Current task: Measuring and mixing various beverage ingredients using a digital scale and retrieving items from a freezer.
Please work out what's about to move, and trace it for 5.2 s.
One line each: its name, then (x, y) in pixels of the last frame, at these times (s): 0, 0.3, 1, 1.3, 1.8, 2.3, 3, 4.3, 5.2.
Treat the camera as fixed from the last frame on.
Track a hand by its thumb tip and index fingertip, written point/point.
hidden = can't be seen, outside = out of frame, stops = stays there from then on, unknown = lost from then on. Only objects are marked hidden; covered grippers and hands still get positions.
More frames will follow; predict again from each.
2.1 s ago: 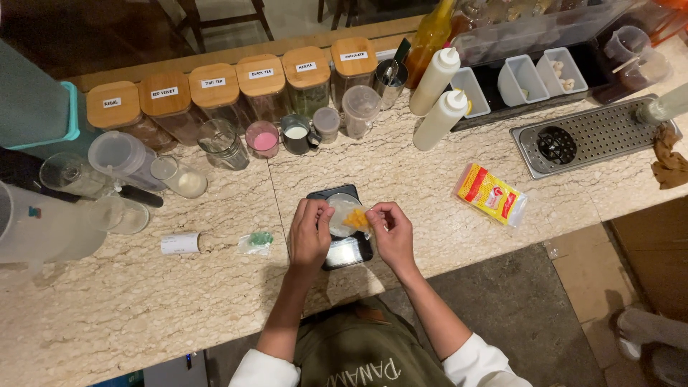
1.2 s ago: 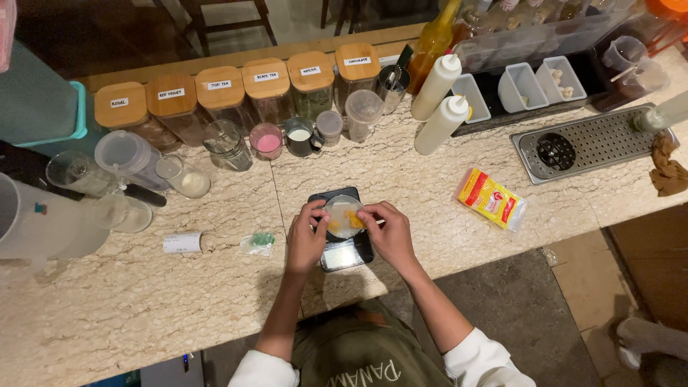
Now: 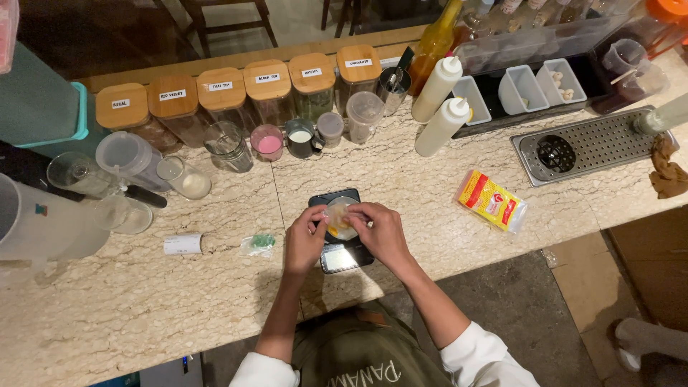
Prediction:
small clear plastic bag for orange jelly: (339, 215) (339, 214) (341, 217) (343, 219) (344, 218) (341, 220) (343, 219) (433, 220) (433, 220)
small clear plastic bag for green jelly: (259, 244) (259, 244) (259, 244) (259, 244) (259, 244) (259, 244) (259, 244) (294, 246) (323, 272)
left hand: (326, 222)/(325, 209) (327, 220)/(324, 207) (329, 221)/(327, 212) (328, 223)/(328, 213) (332, 223)/(331, 214) (331, 220)/(331, 212) (329, 221)/(331, 215) (290, 250)/(306, 241) (297, 266)/(305, 263)
right hand: (349, 219)/(347, 211) (344, 214)/(345, 205) (347, 221)/(342, 215) (345, 223)/(341, 218) (343, 220)/(338, 214) (341, 222)/(338, 217) (343, 223)/(340, 215) (411, 233)/(444, 224) (325, 271)/(322, 260)

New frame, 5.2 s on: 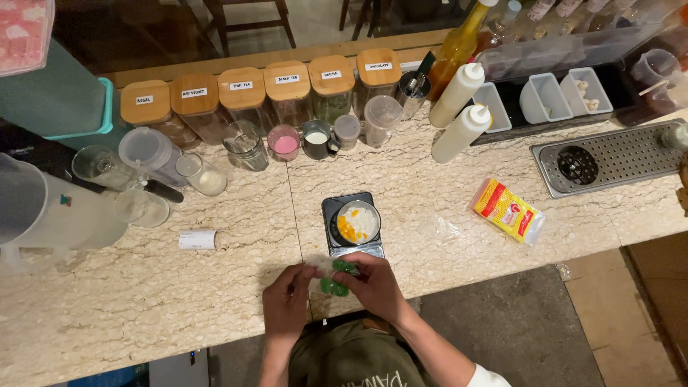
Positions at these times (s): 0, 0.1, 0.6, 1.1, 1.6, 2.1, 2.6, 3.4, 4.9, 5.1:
small clear plastic bag for green jelly: (333, 276) (333, 273) (336, 273) (343, 275) (356, 268) (362, 277) (368, 251) (375, 213) (353, 207) (356, 208)
left hand: (308, 270)/(316, 266) (305, 269)/(316, 260) (318, 267)/(317, 268) (336, 275)/(337, 282) (357, 286)/(357, 284) (343, 285)/(341, 294) (355, 248)/(356, 249) (362, 209)/(353, 211) (339, 208)/(339, 204) (340, 208)/(341, 205)
right hand: (336, 276)/(333, 264) (340, 273)/(337, 263) (324, 285)/(326, 267) (347, 274)/(344, 277) (362, 278)/(360, 281) (360, 290)/(365, 294) (393, 241)/(384, 232) (394, 202)/(390, 199) (365, 207)/(361, 200) (355, 218)/(359, 197)

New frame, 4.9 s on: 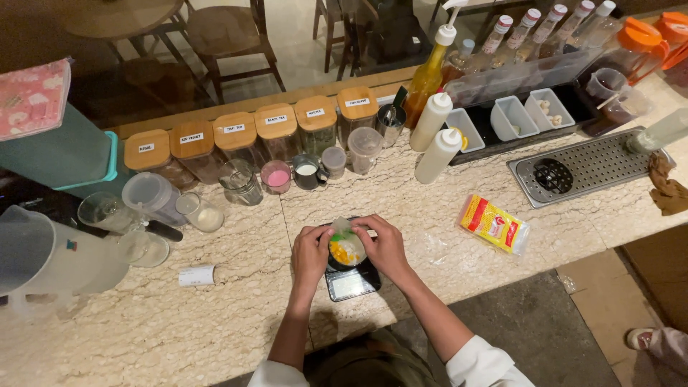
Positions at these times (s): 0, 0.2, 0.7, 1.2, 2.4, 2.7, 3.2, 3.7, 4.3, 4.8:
small clear plastic bag for green jelly: (343, 229) (346, 231) (346, 230) (345, 231) (348, 234) (352, 236) (344, 232) (334, 238) (406, 220) (421, 245)
left hand: (331, 232)/(331, 229) (332, 232)/(333, 230) (334, 228)/(337, 224) (335, 231)/(336, 222) (335, 234)/(339, 227) (333, 237)/(335, 232) (322, 242)/(323, 233) (316, 253)/(318, 248) (334, 240)/(327, 225) (329, 288)/(330, 282)
right hand: (354, 228)/(350, 223) (346, 240)/(348, 220) (348, 235)/(346, 229) (349, 236)/(343, 228) (348, 238)/(346, 228) (357, 249)/(368, 224) (474, 239)/(491, 230) (424, 247)/(441, 236) (413, 229)/(417, 226) (426, 254)/(435, 247)

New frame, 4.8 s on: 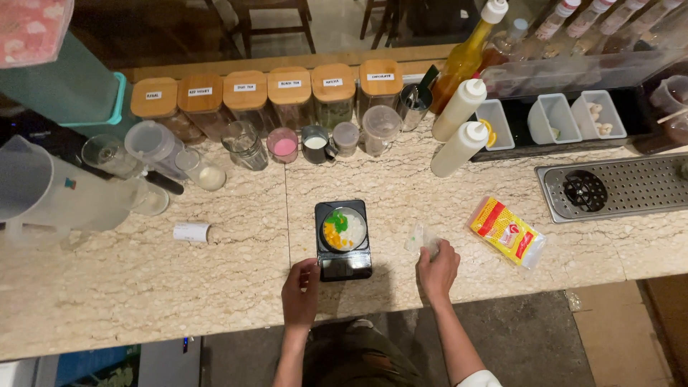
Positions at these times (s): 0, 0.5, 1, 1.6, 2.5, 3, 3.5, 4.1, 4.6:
small clear plastic bag for green jelly: (421, 240) (362, 338) outside outside hidden hidden hidden hidden hidden
left hand: (315, 269)/(317, 263) (368, 359)/(353, 325) outside outside outside outside outside outside outside
right hand: (425, 250)/(436, 244) (367, 340)/(370, 330) outside outside outside outside outside outside outside

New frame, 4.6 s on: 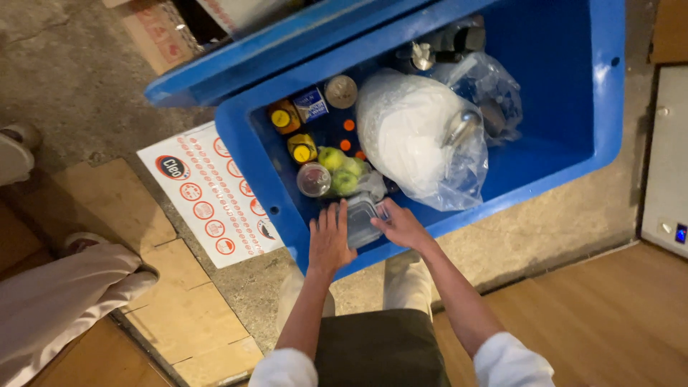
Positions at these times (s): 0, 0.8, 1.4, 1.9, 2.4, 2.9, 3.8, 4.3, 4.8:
clear rectangular container of black jelly: (361, 220) (303, 275) (300, 274) (300, 272) (301, 273) (294, 272) (325, 301) (365, 376) outside
clear rectangular lid with dark seal: (360, 223) (302, 292) (300, 291) (300, 290) (303, 290) (298, 288) (324, 304) (340, 383) outside
plastic bag of green fruit: (343, 172) (343, 172) (352, 145) (461, 156) stops
lidded plastic cup of pink jelly: (314, 180) (314, 180) (314, 180) (314, 180) (314, 180) (318, 130) (460, 310) (509, 357) (424, 321)
left hand: (352, 249)/(344, 201) (322, 304)/(268, 285) (319, 304)/(265, 284) (321, 302)/(267, 283) (320, 301)/(265, 284) (311, 295)/(261, 285) (331, 333)/(303, 282) outside/(306, 365) outside
right hand: (372, 217)/(382, 218) (346, 206)/(355, 167) (372, 161)/(371, 153) (460, 180)/(460, 181) (345, 160)/(345, 142) (317, 137)/(319, 119) (456, 335)/(499, 313) (499, 386)/(541, 351) (400, 348)/(440, 305)

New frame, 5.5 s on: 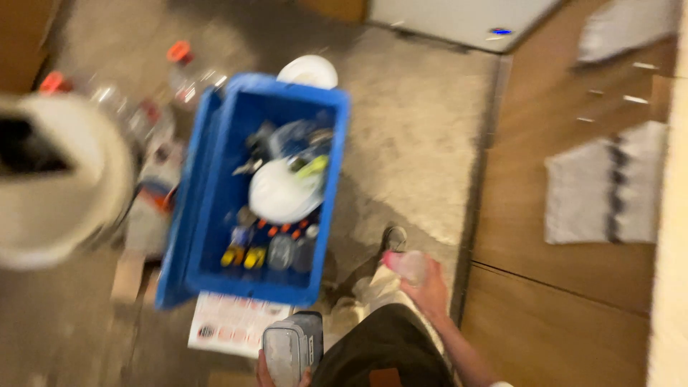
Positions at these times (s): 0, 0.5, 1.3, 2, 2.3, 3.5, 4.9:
clear rectangular container of black jelly: (292, 346) (449, 223) outside outside outside outside outside
clear rectangular lid with dark seal: (284, 354) (444, 221) outside outside outside outside outside
lidded plastic cup of pink jelly: (405, 264) outside outside outside stops
left hand: (309, 367)/(261, 353) (446, 246)/(435, 200) outside outside outside outside outside
right hand: (401, 283)/(423, 255) (674, 312)/outside outside outside outside outside outside

